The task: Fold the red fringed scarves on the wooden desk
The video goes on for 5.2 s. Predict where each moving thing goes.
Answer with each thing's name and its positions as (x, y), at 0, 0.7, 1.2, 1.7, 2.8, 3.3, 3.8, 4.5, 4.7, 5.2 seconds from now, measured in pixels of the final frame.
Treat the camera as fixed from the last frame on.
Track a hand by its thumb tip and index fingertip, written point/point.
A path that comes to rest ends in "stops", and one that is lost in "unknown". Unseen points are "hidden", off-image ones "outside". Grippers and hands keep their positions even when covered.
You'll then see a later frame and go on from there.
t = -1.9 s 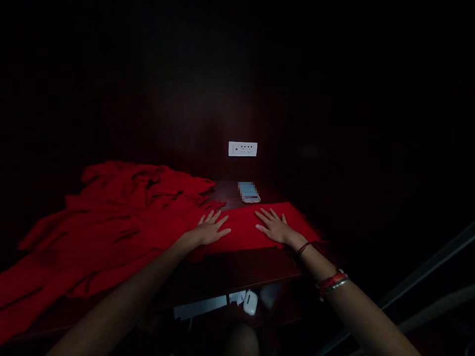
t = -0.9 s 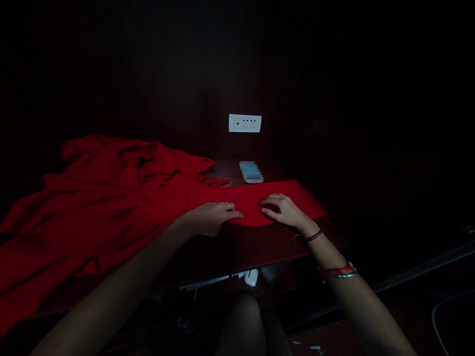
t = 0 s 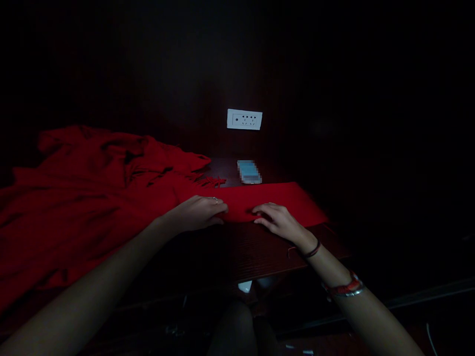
left hand: (223, 220)/(223, 216) (228, 218)/(225, 221) (222, 212)/(230, 206) (227, 221)/(230, 213) (227, 215)/(223, 218) (230, 213)/(234, 217) (235, 204)/(239, 195) (214, 219)/(231, 203) (215, 213)/(225, 195) (209, 214)/(213, 210)
right hand: (257, 221)/(251, 215) (251, 224)/(249, 222) (252, 226)/(248, 226) unknown

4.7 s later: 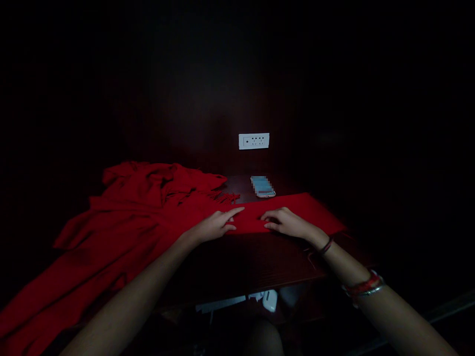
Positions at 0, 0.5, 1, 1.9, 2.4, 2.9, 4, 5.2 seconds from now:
red fringed scarf: (191, 216) (189, 212) (190, 212) (185, 214) (198, 218) (198, 221) (198, 224) (193, 223)
left hand: (235, 226)/(242, 209) (230, 227)/(233, 223) (229, 221)/(231, 222) (213, 227)/(220, 225) (198, 209)/(197, 207) (213, 217)/(218, 204) (219, 215)/(219, 217) (213, 218)/(217, 212)
right hand: (264, 225)/(259, 222) (248, 223)/(247, 227) (245, 224)/(243, 222) (257, 229)/(253, 229) (258, 203)/(256, 207) (259, 206)/(259, 211) (242, 210)/(242, 212) (241, 212)/(240, 215)

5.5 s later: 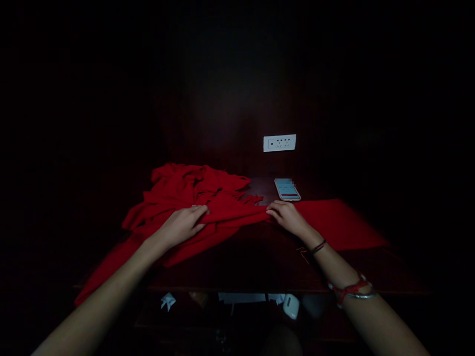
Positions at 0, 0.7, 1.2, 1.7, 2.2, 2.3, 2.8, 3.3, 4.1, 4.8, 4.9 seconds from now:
red fringed scarf: (221, 218) (219, 220) (220, 217) (217, 218) (218, 211) (217, 214) (225, 219) (225, 220) (227, 223) (226, 224) (227, 227)
left hand: (205, 222)/(208, 216) (206, 208)/(206, 213) (203, 210)/(205, 211) (161, 212)/(173, 207) (177, 175)/(181, 174) (196, 193)/(198, 188) (239, 204)/(239, 205) (231, 211)/(233, 212) (230, 215)/(231, 217) (203, 249)/(210, 250) (199, 255)/(207, 253)
right hand: (267, 210)/(266, 213) (267, 213)/(263, 209) (240, 213)/(241, 213) (245, 209)/(245, 212) (249, 203)/(249, 208) (250, 205)/(250, 209) (249, 207)/(248, 209) (246, 214)/(246, 214) (247, 216)/(249, 217) (285, 242)/(282, 243) (282, 252)/(279, 254)

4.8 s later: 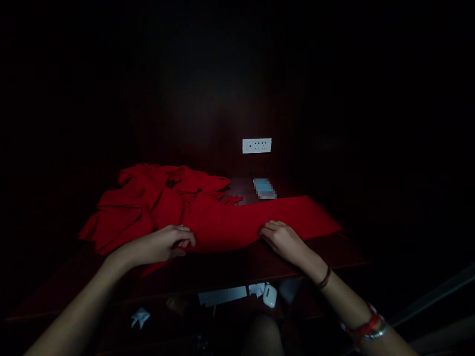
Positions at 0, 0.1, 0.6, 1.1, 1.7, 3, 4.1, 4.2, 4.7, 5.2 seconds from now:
red fringed scarf: (208, 223) (208, 227) (202, 221) (201, 216) (206, 229) (200, 238) (206, 228) (207, 225) (218, 198) (225, 211)
left hand: (184, 251)/(191, 251) (179, 257)/(188, 254) (243, 226)/(244, 213) (241, 223)/(245, 214) (227, 213)/(226, 213) (222, 226)/(230, 217) (227, 206)/(230, 204) (227, 201)/(231, 198) (258, 176)/(263, 171) (302, 182)/(305, 181)
right hand: (263, 236)/(261, 237) (261, 246)/(259, 247) (263, 249)/(258, 239) (265, 248)/(264, 234) (242, 264)/(241, 255) (244, 243)/(236, 233) (241, 245)/(236, 244) (244, 244)/(238, 243) (285, 212)/(277, 213) (337, 216)/(331, 214)

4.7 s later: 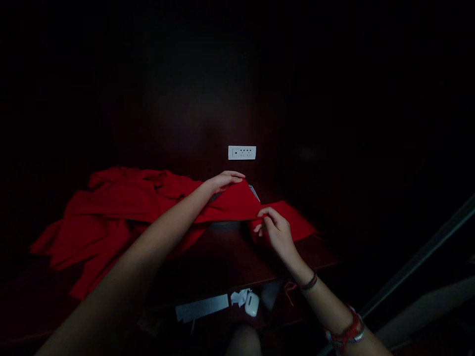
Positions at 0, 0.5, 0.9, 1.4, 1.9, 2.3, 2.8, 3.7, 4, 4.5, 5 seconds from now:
red fringed scarf: (200, 204) (208, 217) (209, 222) (205, 222) (203, 221) (194, 222) (185, 223) (192, 218) stops
left hand: (242, 182)/(246, 177) (283, 188)/(286, 187) (284, 199)/(286, 197) (282, 192)/(284, 190) (279, 212)/(276, 203) (261, 229)/(252, 214) (238, 238)/(239, 224) (242, 226)/(245, 228) (241, 224)/(239, 223) (240, 221)/(238, 221) (243, 230)/(242, 227)
right hand: (265, 217)/(258, 218) (313, 220)/(308, 218) (308, 224)/(306, 227) (315, 219)/(309, 217) (312, 224)/(308, 222) (271, 218)/(271, 208) unknown

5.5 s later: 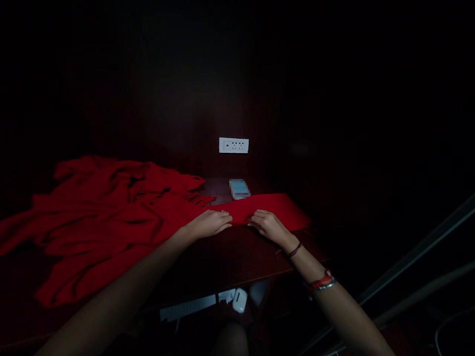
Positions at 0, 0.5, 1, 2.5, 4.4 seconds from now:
red fringed scarf: (172, 213) (169, 211) (170, 211) (161, 211) (174, 219)
left hand: (231, 225)/(227, 226) (220, 225)/(219, 227) (225, 226)/(224, 226) (202, 224)/(200, 225) (153, 216)/(151, 208)
right hand: (249, 224)/(248, 226) (251, 222)/(250, 224) (251, 222)/(251, 224) (217, 229)/(218, 226) (231, 214)/(233, 219)

